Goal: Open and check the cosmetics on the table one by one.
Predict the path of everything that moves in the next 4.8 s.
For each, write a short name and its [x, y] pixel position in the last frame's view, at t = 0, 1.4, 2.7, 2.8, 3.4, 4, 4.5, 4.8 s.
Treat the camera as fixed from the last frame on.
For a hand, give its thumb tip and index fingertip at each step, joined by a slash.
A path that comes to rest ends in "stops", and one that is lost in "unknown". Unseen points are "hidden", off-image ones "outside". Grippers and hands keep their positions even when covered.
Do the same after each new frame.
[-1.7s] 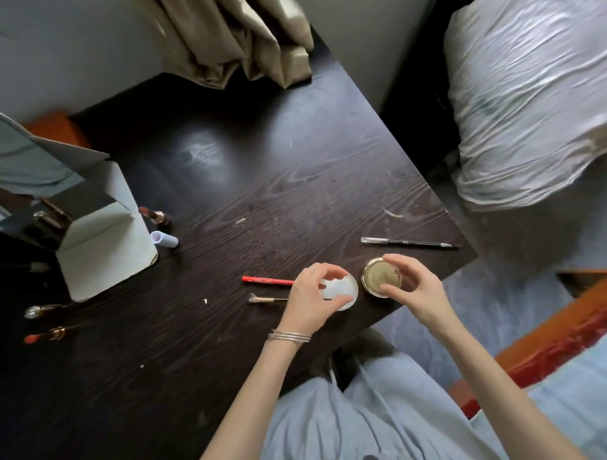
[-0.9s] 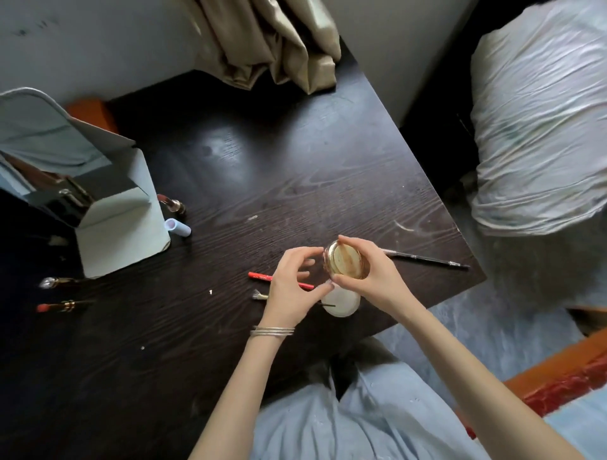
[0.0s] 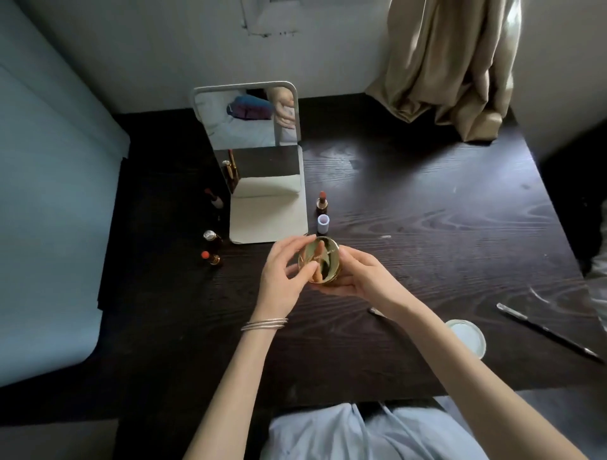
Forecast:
gold round powder compact: [320, 260] [323, 257] [322, 260] [321, 265] [301, 267] [301, 258] [307, 256] [308, 260]
left hand: [314, 264]/[316, 236] [329, 269]/[318, 235] [321, 269]/[318, 238] [319, 267]/[317, 241] [310, 265]/[305, 243] [317, 264]/[304, 244] [313, 257]/[307, 234] [312, 276]/[309, 235]
right hand: [334, 248]/[312, 251] [328, 275]/[327, 242] [326, 270]/[323, 237] [324, 271]/[319, 239] [305, 278]/[299, 241] [302, 279]/[296, 239] [310, 263]/[311, 235] [316, 275]/[314, 245]

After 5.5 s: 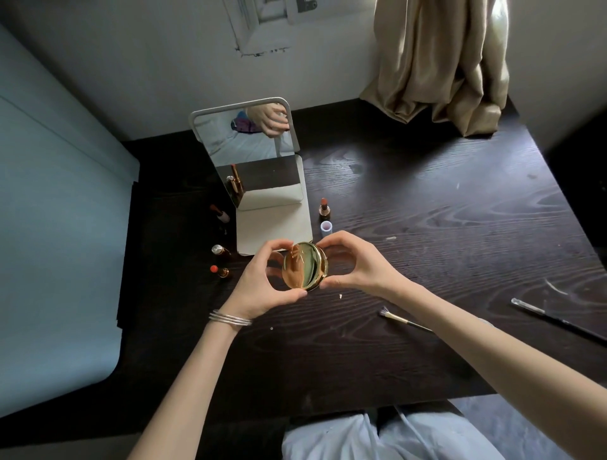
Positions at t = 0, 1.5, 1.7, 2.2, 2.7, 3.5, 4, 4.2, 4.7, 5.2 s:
gold round powder compact: [304, 266] [293, 271] [291, 274] [281, 290] [274, 298] [178, 248] [295, 213] [347, 204] [364, 211] [362, 211]
left hand: [307, 293]/[296, 244] [271, 293]/[264, 248] [266, 299]/[265, 253] [257, 319]/[258, 277] [251, 331]/[253, 283] [158, 287]/[151, 237] [269, 238]/[276, 197] [317, 221]/[330, 185] [336, 207]/[363, 188] [337, 201]/[367, 189]
right hand: [317, 286]/[317, 246] [325, 294]/[318, 252] [316, 298]/[311, 255] [309, 306]/[301, 266] [304, 313]/[294, 274] [220, 252]/[200, 215] [322, 233]/[317, 194] [369, 228]/[370, 192] [362, 232]/[381, 214] [355, 233]/[383, 220]

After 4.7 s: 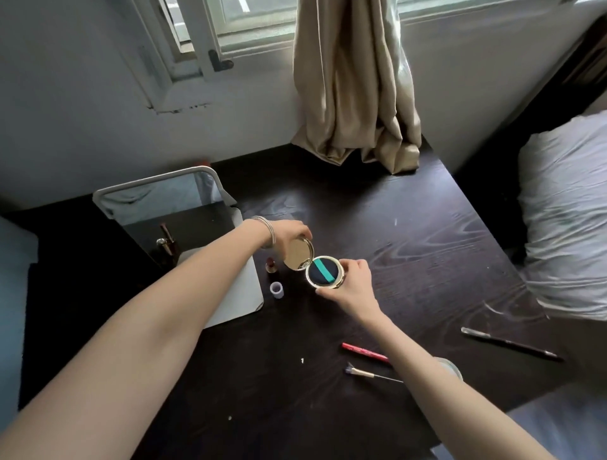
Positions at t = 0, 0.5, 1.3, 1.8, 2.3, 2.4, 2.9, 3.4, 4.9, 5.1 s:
clear loose powder jar: [450, 369] [450, 369] [450, 369] [450, 369] [450, 369] [450, 369] [464, 358] [379, 364] [295, 352] [297, 353]
left hand: [284, 263]/[308, 238] [284, 253]/[313, 237] [292, 246]/[304, 204] [361, 379]/[361, 318] [442, 417]/[432, 360] [443, 419]/[430, 362] [443, 405]/[426, 354] [374, 390]/[356, 347] [311, 367]/[280, 317] [317, 375]/[283, 315]
right hand: [315, 289]/[330, 265] [308, 287]/[334, 268] [317, 287]/[343, 254] [391, 371]/[407, 320] [448, 417]/[444, 356] [445, 420]/[439, 355] [457, 382]/[457, 332] [380, 390]/[369, 328] [298, 371]/[292, 316] [294, 367]/[294, 311]

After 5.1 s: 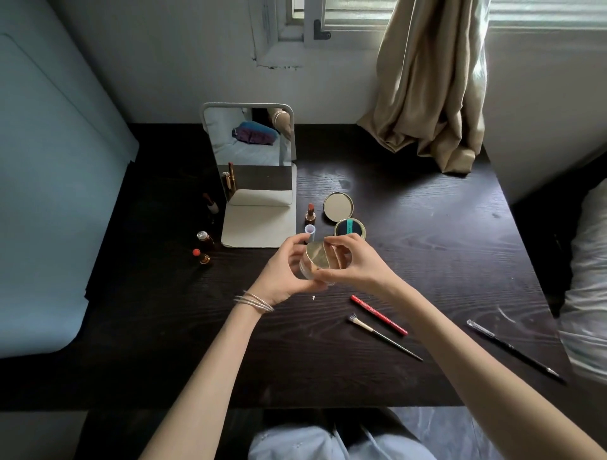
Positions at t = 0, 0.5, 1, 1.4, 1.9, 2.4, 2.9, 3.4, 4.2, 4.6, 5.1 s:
clear loose powder jar: [317, 266] [315, 271] [316, 272] [308, 270] [299, 271] [294, 272] [301, 274] [293, 270] [257, 294] [242, 291] [232, 284]
gold jar lid with white inside: [323, 256] [323, 260] [324, 261] [313, 260] [301, 259] [300, 261] [312, 258] [330, 258] [296, 287] [280, 284] [272, 276]
left hand: [327, 287]/[313, 238] [326, 291]/[309, 237] [324, 290]/[315, 248] [311, 290]/[299, 249] [302, 288]/[287, 240] [301, 291]/[289, 240] [307, 295]/[302, 237] [297, 297]/[289, 242] [264, 318]/[249, 270] [249, 315]/[233, 275] [245, 305]/[220, 274]
right hand: [312, 272]/[322, 237] [312, 283]/[320, 246] [320, 280]/[315, 249] [308, 282]/[311, 228] [307, 273]/[299, 221] [294, 281]/[287, 227] [314, 273]/[301, 228] [331, 281]/[324, 238] [298, 308]/[298, 271] [280, 304]/[283, 265] [267, 294]/[279, 260]

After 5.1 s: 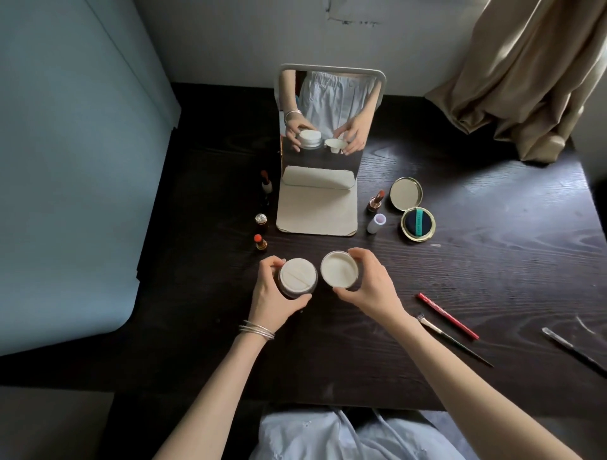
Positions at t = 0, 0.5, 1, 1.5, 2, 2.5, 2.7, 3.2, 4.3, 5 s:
clear loose powder jar: [298, 277] [312, 250] [307, 246] [305, 247] [297, 248] [295, 248] [295, 248] [289, 248] stops
gold jar lid with white inside: [340, 269] [358, 259] [343, 252] [340, 253] [332, 255] [331, 254] [331, 253] [325, 253] stops
left hand: [309, 299]/[283, 265] [324, 271]/[299, 241] [317, 267]/[295, 242] [312, 267]/[293, 244] [302, 269]/[292, 255] [301, 286]/[288, 266] [294, 285]/[279, 265] [286, 288]/[273, 262] [348, 289]/[340, 255] [441, 339]/[441, 318]
right hand: [334, 290]/[347, 252] [351, 275]/[368, 248] [336, 266]/[352, 239] [334, 268]/[349, 240] [328, 269]/[342, 241] [327, 269]/[340, 240] [329, 269]/[345, 239] [330, 270]/[342, 241] [365, 283]/[378, 253] [469, 335]/[473, 319]

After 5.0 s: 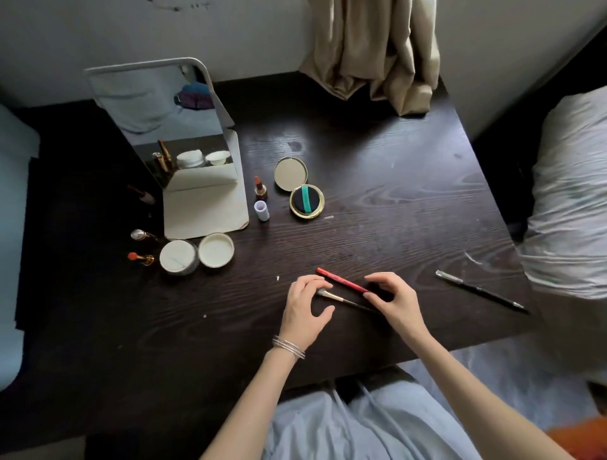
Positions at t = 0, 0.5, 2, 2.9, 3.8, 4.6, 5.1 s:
black eyebrow pencil: [486, 293] [486, 293] [466, 292] [296, 264] [333, 234] [255, 228] [254, 235]
clear pencil cap: [449, 277] [449, 277] [449, 277] [263, 268] hidden [215, 266] [219, 265]
left hand: [333, 308]/[332, 287] [339, 306]/[337, 286] [447, 286]/[449, 270] [251, 273]/[250, 267] [201, 240]/[204, 236] [221, 268]/[217, 261] [224, 266]/[220, 260]
right hand: [365, 296]/[365, 281] [359, 310]/[360, 298] [470, 289]/[472, 286] [281, 271]/[277, 265] [328, 242]/[326, 238] [253, 237]/[249, 228] [246, 243]/[246, 234]

